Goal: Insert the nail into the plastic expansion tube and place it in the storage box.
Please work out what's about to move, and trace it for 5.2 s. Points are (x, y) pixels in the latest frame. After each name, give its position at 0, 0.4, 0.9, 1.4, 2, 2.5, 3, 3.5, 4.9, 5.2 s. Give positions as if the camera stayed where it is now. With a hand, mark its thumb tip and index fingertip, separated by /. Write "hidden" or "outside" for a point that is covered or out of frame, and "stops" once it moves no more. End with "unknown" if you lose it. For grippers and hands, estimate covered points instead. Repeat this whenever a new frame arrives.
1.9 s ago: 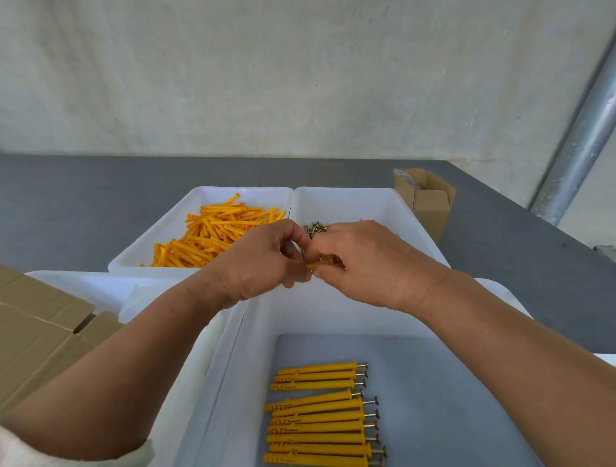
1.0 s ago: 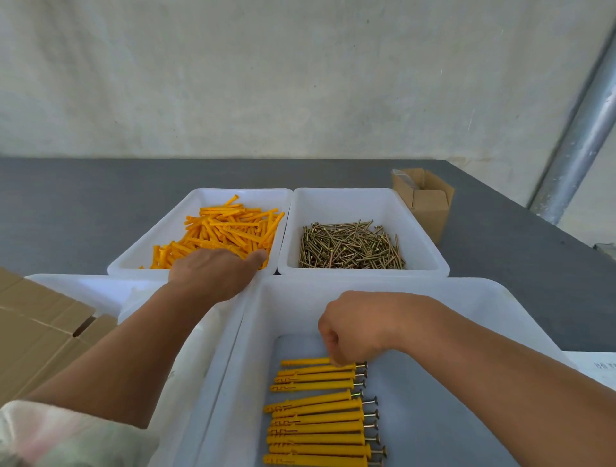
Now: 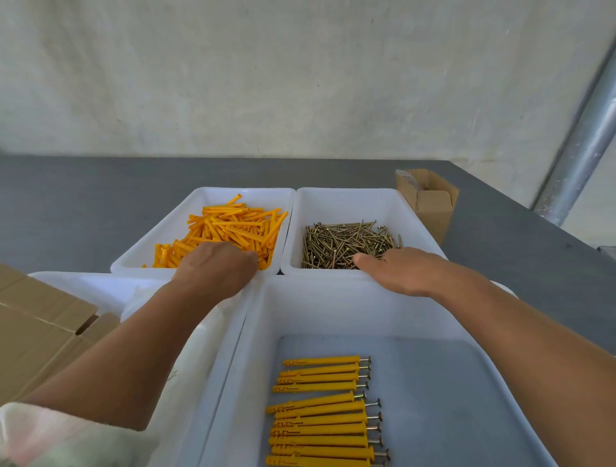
yellow expansion tube: hidden (262, 238) (278, 224) (314, 280) (318, 285) (321, 296) (314, 325) (316, 355) stops
metal nail: hidden hidden hidden (358, 231) (356, 232) (354, 267) hidden hidden (359, 353) (359, 353)
left hand: (237, 245)/(232, 266) (254, 239)/(267, 229) (290, 221)/(294, 225) (328, 286)/(337, 255) (332, 290)/(345, 260) (326, 300)/(331, 288) (322, 282)/(324, 283) (264, 247)/(250, 265) (259, 230)/(261, 212) (259, 238)/(264, 248)
right hand: (353, 251)/(376, 284) (363, 258)/(386, 277) (359, 240)/(362, 252) (372, 199)/(371, 191) (366, 207)/(367, 200) (347, 258)/(341, 261) (349, 314)/(343, 318) (350, 347)/(347, 351) (358, 255)/(386, 279) (360, 255)/(384, 280)

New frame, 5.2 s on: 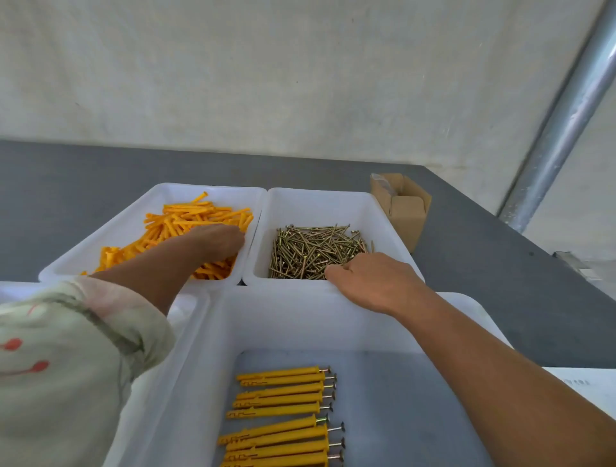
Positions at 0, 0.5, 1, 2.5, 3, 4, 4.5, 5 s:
yellow expansion tube: hidden hidden (215, 202) (231, 246) (231, 242) (257, 247) (261, 322) (277, 363)
metal nail: hidden hidden hidden (290, 289) (282, 310) (291, 303) (305, 328) (316, 349)
left hand: (223, 242)/(228, 254) (230, 260)/(220, 274) (231, 213)/(243, 228) (241, 222)/(268, 244) (236, 219)/(268, 239) (267, 228)/(298, 242) (212, 211)/(220, 247) (209, 252)/(194, 281)
right hand: (330, 264)/(354, 291) (328, 262)/(354, 288) (327, 267)/(357, 284) (283, 294)/(285, 305) (278, 318)/(270, 325) (275, 292)/(271, 297) (293, 333)/(296, 334) (322, 347)/(318, 351)

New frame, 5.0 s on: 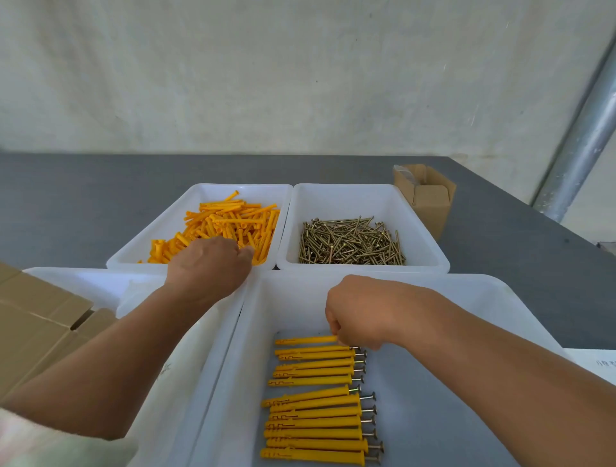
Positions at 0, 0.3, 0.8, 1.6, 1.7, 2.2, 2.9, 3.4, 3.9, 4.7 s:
metal nail: (345, 326) (351, 337) stops
yellow expansion tube: hidden hidden hidden (227, 211) (221, 200) (293, 269) (298, 296) (299, 301) (299, 303) (294, 304)
left hand: (245, 241)/(233, 267) (233, 249)/(231, 270) (238, 241)/(229, 243) (231, 208)/(230, 205) (221, 197)/(225, 192) (292, 232)/(298, 232) (311, 258)/(319, 258) (312, 261)/(320, 263) (312, 263)/(320, 264) (316, 271)/(316, 265)
right hand: (351, 326)/(347, 330) (331, 315)/(345, 324) (348, 246)/(383, 281) (347, 245)/(368, 258) (347, 246)/(367, 255) (343, 248)/(366, 254) (338, 247)/(356, 262) (339, 249)/(354, 262) (346, 253)/(367, 283) (365, 217)/(352, 221)

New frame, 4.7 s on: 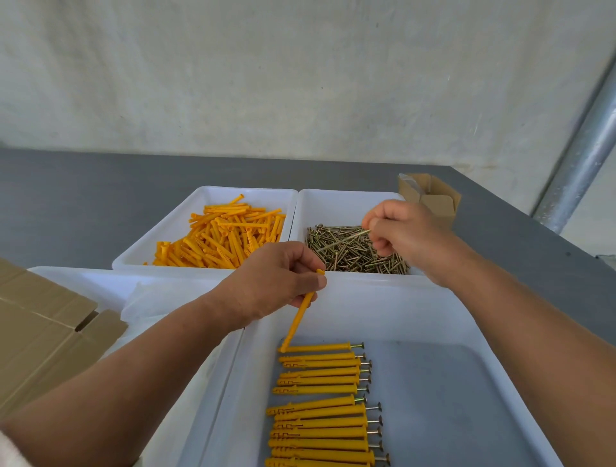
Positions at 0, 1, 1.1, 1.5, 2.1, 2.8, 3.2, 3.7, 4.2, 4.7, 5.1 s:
yellow expansion tube: (301, 311) (300, 310) (300, 310) (300, 310) (300, 306) (317, 334) (318, 356) stops
metal nail: (344, 240) (356, 244) (356, 244) (354, 249) (343, 274) (353, 328) (359, 357) stops
left hand: (324, 278)/(324, 273) (321, 278)/(324, 274) (321, 278)/(325, 273) (322, 277)/(325, 274) (330, 282)/(332, 264) (307, 258)/(310, 249) (257, 239)/(262, 241) (274, 244)/(254, 236) (280, 249)/(273, 257) (278, 250)/(276, 256) (257, 249)/(270, 242)
right hand: (373, 226)/(361, 229) (382, 224)/(380, 229) (382, 224)/(381, 230) (378, 226)/(376, 233) (341, 255)/(332, 262) (346, 314)/(342, 319) (352, 339)/(345, 339) (361, 252)/(382, 281) (355, 254)/(369, 269) (360, 257)/(381, 287) (349, 265)/(336, 276)

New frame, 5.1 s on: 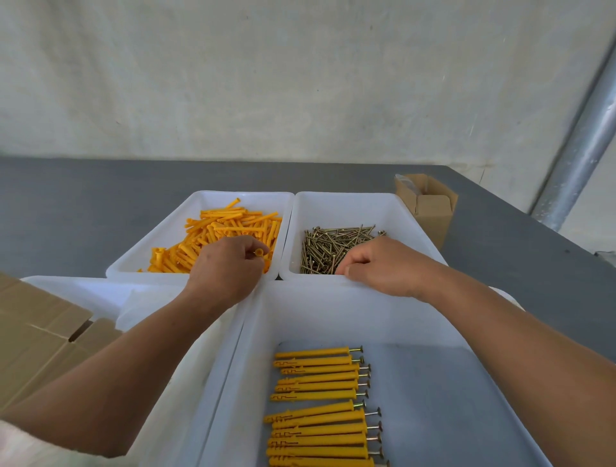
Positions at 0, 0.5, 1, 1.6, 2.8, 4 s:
yellow expansion tube: hidden (248, 210) (298, 279) (296, 282) (309, 252) (318, 361)
metal nail: hidden hidden (335, 239) (329, 220) (326, 244) hidden
left hand: (253, 253)/(267, 246) (252, 209)/(258, 219) (308, 241)/(313, 249) (319, 251)/(323, 256) (314, 248)/(319, 247) (268, 237)/(250, 265)
right hand: (346, 268)/(333, 279) (349, 271)/(334, 275) (363, 218)/(351, 216) (323, 231)/(315, 237) (337, 230)/(320, 232) (359, 344)/(360, 353)

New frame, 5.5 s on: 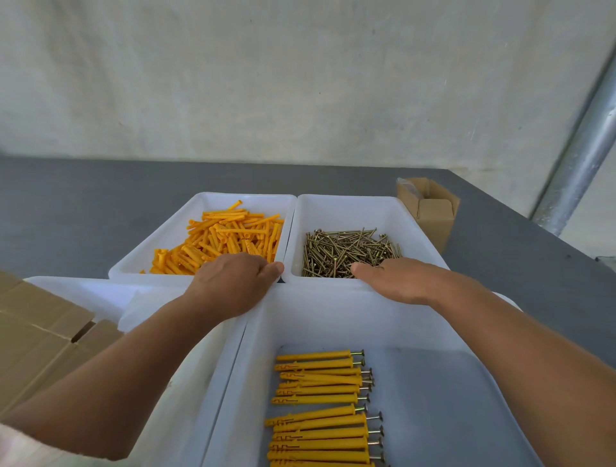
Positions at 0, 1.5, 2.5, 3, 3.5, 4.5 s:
yellow expansion tube: hidden (268, 252) (293, 284) (302, 291) (297, 282) (318, 361)
metal nail: hidden hidden (351, 232) (352, 226) (335, 244) hidden
left hand: (279, 259)/(268, 282) (274, 216)/(279, 232) (309, 266)/(327, 261) (321, 277)/(338, 269) (317, 264)/(329, 259) (283, 250)/(285, 245)
right hand: (352, 259)/(367, 271) (359, 242)/(342, 244) (348, 221)/(348, 188) (353, 210)/(361, 193) (336, 227)/(337, 234) (358, 358)/(363, 357)

